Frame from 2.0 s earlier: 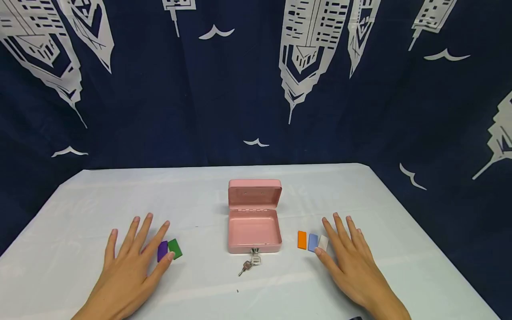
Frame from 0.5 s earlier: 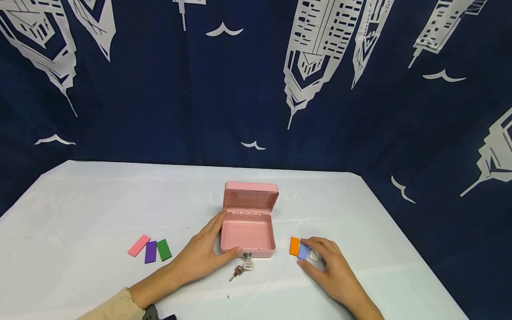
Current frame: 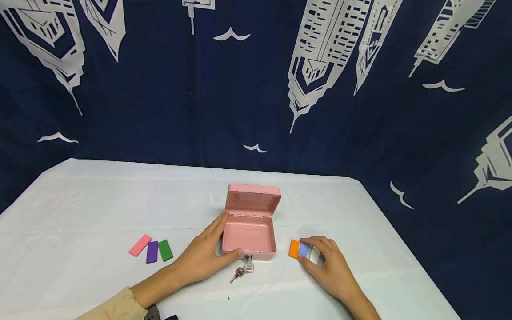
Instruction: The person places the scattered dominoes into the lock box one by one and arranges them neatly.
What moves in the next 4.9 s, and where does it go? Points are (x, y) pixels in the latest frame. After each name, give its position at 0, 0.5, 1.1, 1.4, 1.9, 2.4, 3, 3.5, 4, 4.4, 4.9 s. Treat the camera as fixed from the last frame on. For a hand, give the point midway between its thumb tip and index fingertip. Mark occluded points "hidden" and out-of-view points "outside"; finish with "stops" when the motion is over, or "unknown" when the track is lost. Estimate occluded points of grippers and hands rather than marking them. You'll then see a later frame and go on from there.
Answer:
light blue domino: (304, 251) (292, 236) (264, 224) (248, 225) (236, 233) (228, 237) stops
right hand: (306, 250) (296, 234) (268, 224) (252, 225) (240, 233) (232, 237) (235, 235) (258, 232) (285, 230) (292, 238) (297, 248)

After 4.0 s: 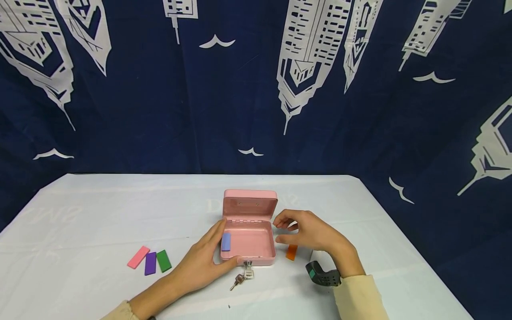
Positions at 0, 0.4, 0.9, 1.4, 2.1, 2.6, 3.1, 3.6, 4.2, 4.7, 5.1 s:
orange domino: (292, 252) (292, 252) (292, 250) (293, 245) (283, 230) (267, 232) (253, 233) (244, 240) (234, 242) stops
right hand: (281, 234) (290, 241) (295, 251) (296, 249) (286, 231) (271, 234) (258, 235) (248, 240) (238, 241) (234, 241) (233, 240)

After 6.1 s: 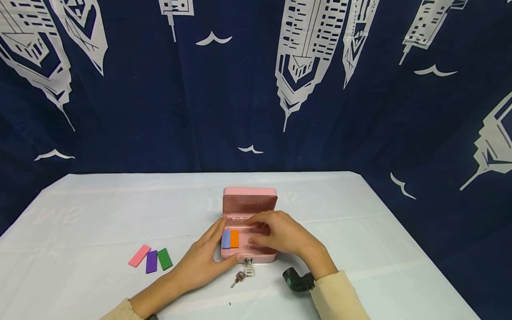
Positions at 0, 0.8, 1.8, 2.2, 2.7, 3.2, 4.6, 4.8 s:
right hand: (255, 233) (280, 233) (292, 234) (292, 236) stops

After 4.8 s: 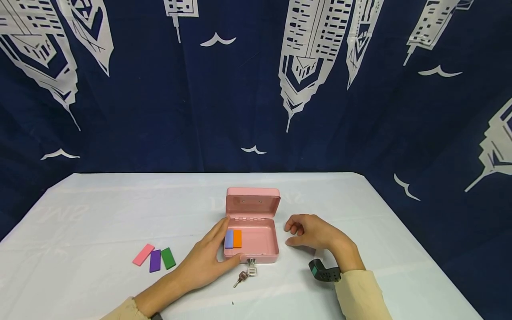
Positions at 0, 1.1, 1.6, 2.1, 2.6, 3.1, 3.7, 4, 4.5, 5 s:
white domino: (319, 254) (319, 254) (319, 254) (319, 254) (319, 254) (319, 254) (319, 254) (319, 254) (315, 247) (303, 232)
right hand: (293, 239) (291, 236) (291, 235) (288, 232) (287, 233) (297, 232) (319, 247) (319, 249) (319, 252) (304, 238)

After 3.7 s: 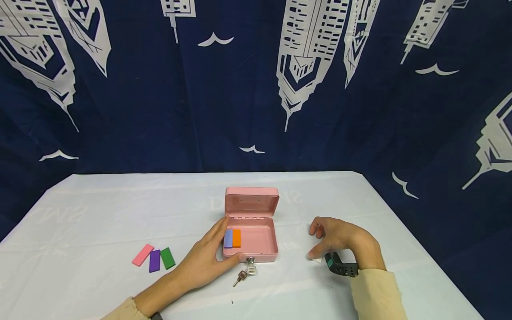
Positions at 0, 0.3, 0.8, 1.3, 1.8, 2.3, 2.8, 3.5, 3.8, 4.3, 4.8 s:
white domino: (317, 258) (317, 258) (314, 246) (301, 231) (284, 224) (273, 225) (264, 229) (254, 236) (251, 236) (249, 237) (246, 237)
right hand: (318, 246) (317, 247) (318, 250) (303, 237) (285, 228) (276, 228) (267, 233) (257, 239) (254, 240) stops

